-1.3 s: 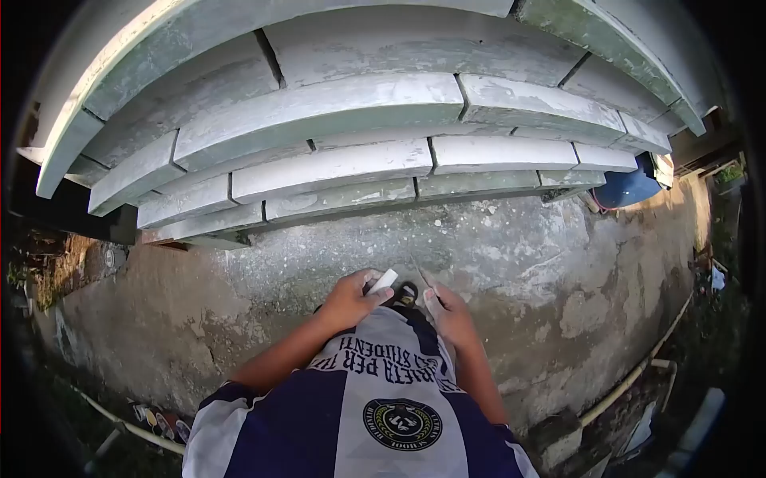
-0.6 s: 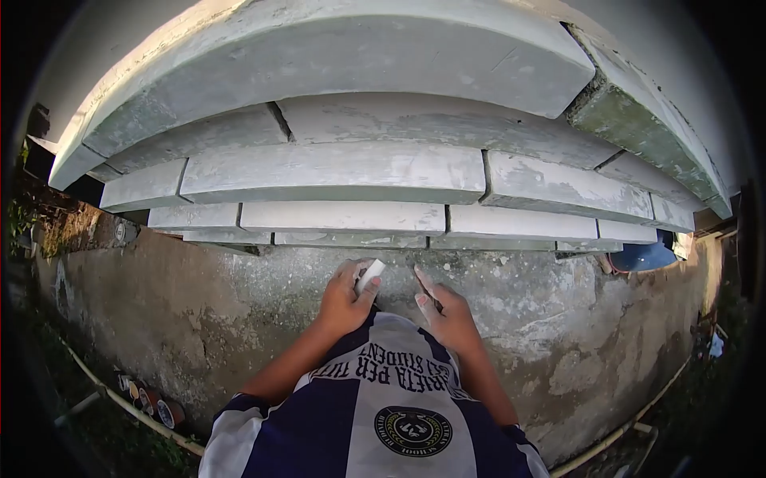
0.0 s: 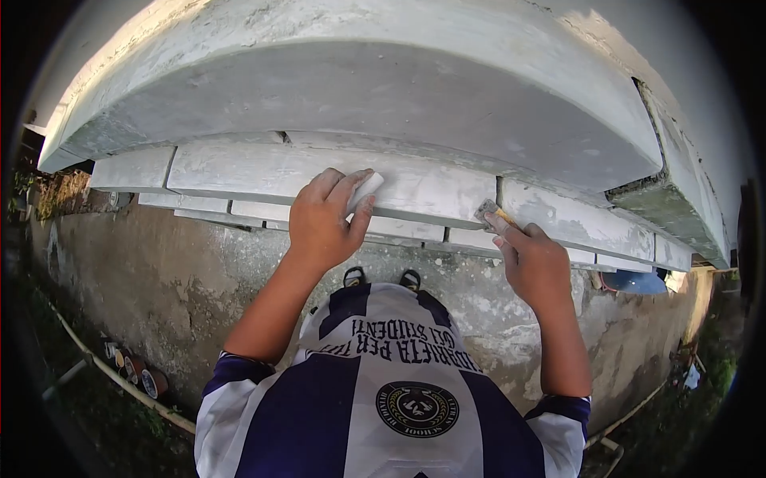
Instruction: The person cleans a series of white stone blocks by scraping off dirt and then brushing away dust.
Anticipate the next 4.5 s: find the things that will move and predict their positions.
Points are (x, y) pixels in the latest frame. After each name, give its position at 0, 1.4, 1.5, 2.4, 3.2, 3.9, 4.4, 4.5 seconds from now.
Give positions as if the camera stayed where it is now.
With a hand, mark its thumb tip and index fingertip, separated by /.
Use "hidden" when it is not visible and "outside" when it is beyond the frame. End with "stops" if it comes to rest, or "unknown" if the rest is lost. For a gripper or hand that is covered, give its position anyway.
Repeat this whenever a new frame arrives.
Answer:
putty knife with black and yellow handle: (512, 226) (513, 214) (503, 214) (503, 211) (507, 210) (501, 212) (511, 217) (502, 211)
small white sanding block: (364, 190) (339, 189) stops
left hand: (367, 200)/(363, 177) (349, 186)/(349, 172) stops
right hand: (508, 245)/(497, 220) (501, 205)/(510, 196) (493, 210)/(501, 203) (494, 210)/(504, 203) (496, 205)/(504, 194) (488, 207)/(499, 198) (499, 218)/(507, 209) (489, 218)/(500, 214)

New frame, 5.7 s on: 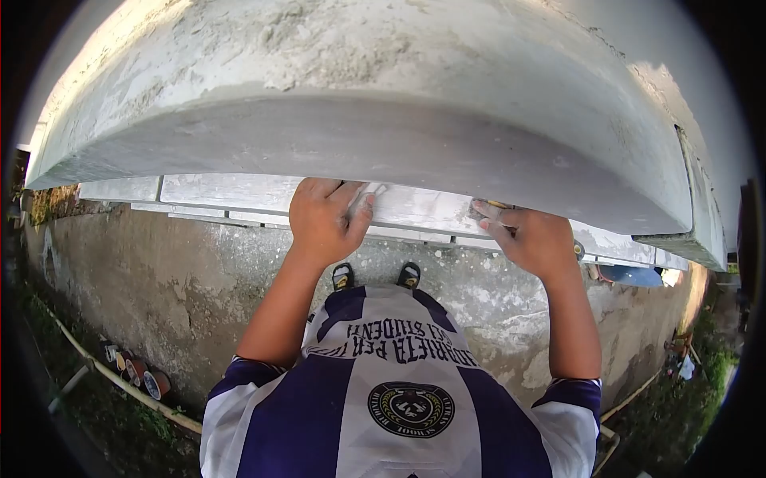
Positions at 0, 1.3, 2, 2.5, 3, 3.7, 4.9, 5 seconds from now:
putty knife with black and yellow handle: (505, 217) (451, 271) (439, 282) (490, 286) (498, 267) (496, 253) (494, 259) (494, 249)
small white sanding block: (363, 197) (420, 254) (425, 268) (476, 268) (482, 247) (477, 231) (478, 237) (476, 227)
left hand: (365, 202)/(361, 184) (431, 262)/(426, 259) (442, 281)/(446, 271) (494, 269)/(496, 269) (500, 251)/(492, 253) (492, 233)/(487, 241) (493, 235)/(489, 249) (492, 227)/(488, 238)
right hand: (489, 226)/(499, 217) (455, 244)/(463, 219) (453, 252)/(441, 259) (499, 253)/(483, 263) (501, 236)/(488, 239) (503, 222)/(488, 224) stops

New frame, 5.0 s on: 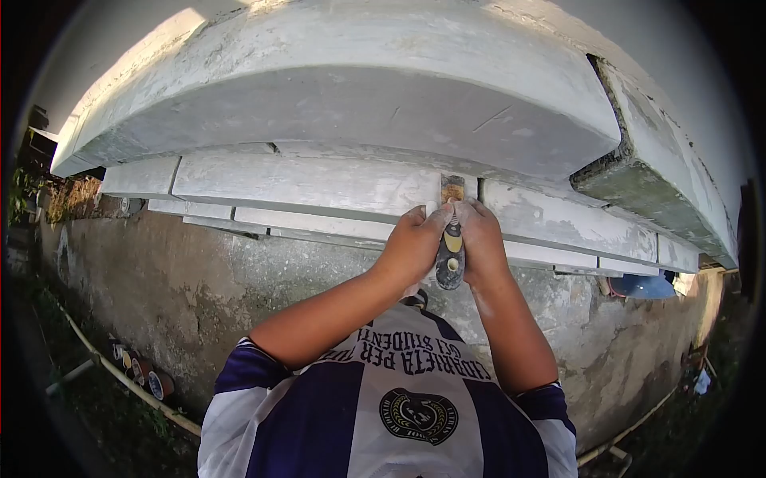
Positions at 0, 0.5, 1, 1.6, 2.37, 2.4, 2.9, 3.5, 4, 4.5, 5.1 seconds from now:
putty knife with black and yellow handle: (451, 231) (451, 242) (453, 264) (469, 263) (478, 267) (478, 267) (484, 258) (486, 241) (484, 259) (480, 263) (472, 237)
small white sanding block: (432, 209) (432, 220) (435, 242) (451, 244) (460, 243) (460, 244) (464, 238) (467, 221) (465, 239) (460, 243) (452, 216)
left hand: (444, 207)/(447, 222) (447, 220)/(446, 232) (450, 243)/(453, 247) (467, 245)/(467, 253) (476, 238)/(473, 245) (478, 239)/(473, 246) (480, 238)/(477, 243) (480, 219)/(484, 232) (478, 236)/(478, 242) (474, 243)/(473, 243) (465, 215)/(469, 222)
right hand: (455, 203)/(445, 202) (455, 215)/(446, 214) (459, 232)/(449, 230) (474, 231)/(465, 229) (482, 229)/(474, 227) (483, 230)/(474, 228) (487, 226)/(478, 224) (488, 211)/(479, 211) (487, 225)/(478, 222) (483, 228)/(473, 227) (475, 205)/(464, 205)

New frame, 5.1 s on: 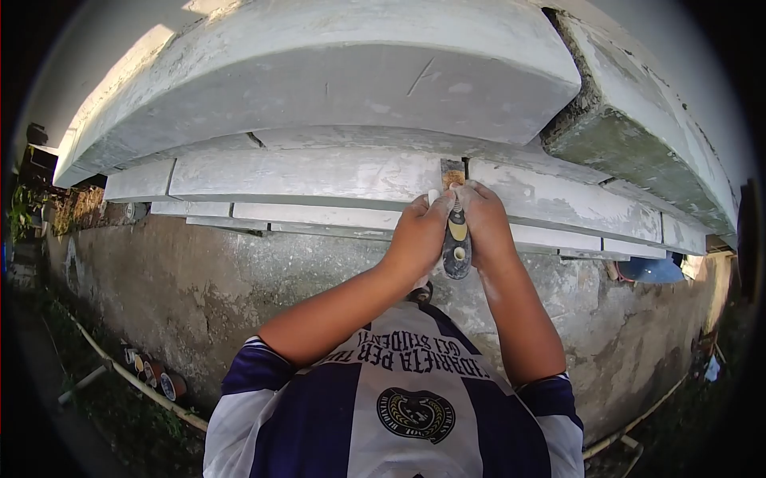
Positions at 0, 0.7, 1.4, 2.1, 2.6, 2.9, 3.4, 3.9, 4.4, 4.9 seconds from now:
putty knife with black and yellow handle: (456, 217) (452, 234) (446, 234) (442, 213) (442, 223) (441, 210) (442, 220) (443, 237) (449, 236) (448, 227)
small white sanding block: (433, 197) (428, 214) (423, 212) (416, 193) (418, 203) (417, 190) (417, 201) (418, 217) (425, 216) (425, 206)
left hand: (447, 195)/(453, 203) (440, 206)/(453, 217) (434, 208)/(442, 221) (429, 187)/(440, 199) (426, 196)/(439, 213) (428, 187)/(441, 201) (427, 197)/(440, 209) (431, 210)/(444, 218) (439, 213)/(445, 218) (436, 201)/(445, 214)
right hand: (457, 184)/(446, 186) (451, 198)/(441, 199) (445, 199)/(435, 200) (440, 183)/(429, 181) (438, 191)/(428, 193) (440, 182)/(430, 181) (440, 190)/(431, 187) (441, 201)/(433, 199) (446, 200)/(439, 200) (447, 192)/(438, 193)

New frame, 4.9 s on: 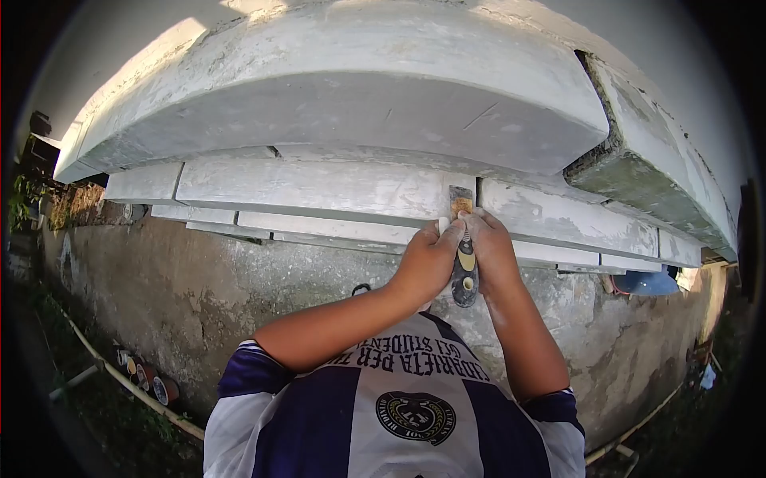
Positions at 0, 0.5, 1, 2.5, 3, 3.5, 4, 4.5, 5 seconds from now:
putty knife with black and yellow handle: (464, 245) (457, 238) (455, 229) (451, 252) (451, 262) (453, 266) (454, 263) (455, 256) (448, 240)
small white sanding block: (443, 225) (434, 218) (432, 209) (428, 234) (428, 244) (429, 248) (430, 246) (429, 241) (421, 224)
left hand: (455, 220)/(461, 232) (445, 215)/(454, 225) (441, 204)/(451, 216) (438, 227)/(450, 236) (440, 239)/(450, 249) (441, 242)/(450, 253) (440, 240)/(452, 248) (441, 234)/(454, 243) (431, 219)/(444, 226)
right hand: (464, 211)/(456, 212) (456, 208)/(445, 208) (453, 197)/(442, 197) (449, 219)/(439, 218) (447, 225)/(437, 225) (445, 228)/(436, 227) (447, 224)/(436, 225) (446, 220)/(437, 220) (440, 206)/(428, 207)

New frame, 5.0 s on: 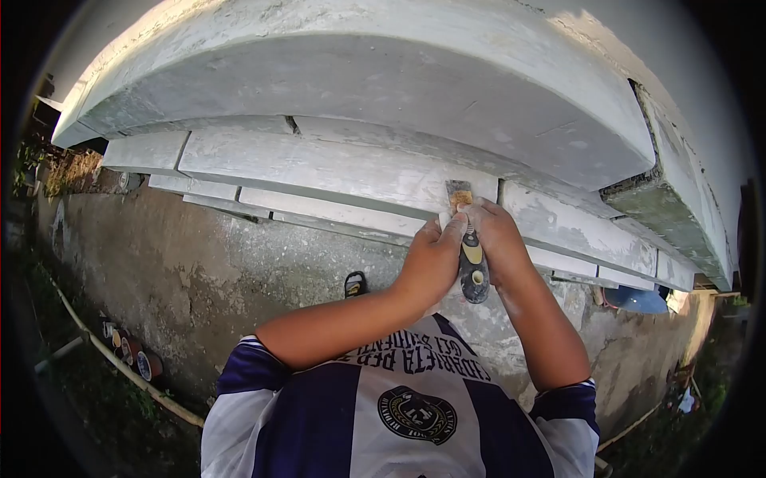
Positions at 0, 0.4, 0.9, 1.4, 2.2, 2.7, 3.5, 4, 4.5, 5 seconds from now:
putty knife with black and yellow handle: (470, 239) (457, 250) (467, 274) (462, 280) (472, 264) (472, 280) (469, 279) (477, 263) (486, 255) (469, 272)
small white sanding block: (444, 220) (435, 229) (444, 250) (444, 264) (451, 246) (450, 262) (450, 261) (461, 241) (470, 234) (450, 252)
left hand: (457, 216)/(466, 224) (447, 227)/(455, 231) (460, 249)/(463, 251) (462, 268)/(467, 265) (468, 249)/(472, 248) (467, 258)/(472, 260) (465, 262)/(467, 258) (476, 246)/(478, 248) (485, 244)/(485, 241) (467, 255)/(470, 255)
right hand: (466, 203)/(452, 203) (456, 213)/(444, 211) (466, 234)/(454, 231) (465, 244)/(455, 238) (472, 232)/(461, 228) (470, 241)/(461, 238) (469, 240)/(459, 238) (482, 227)/(470, 232) (494, 222)/(484, 225) (472, 233)/(458, 238)

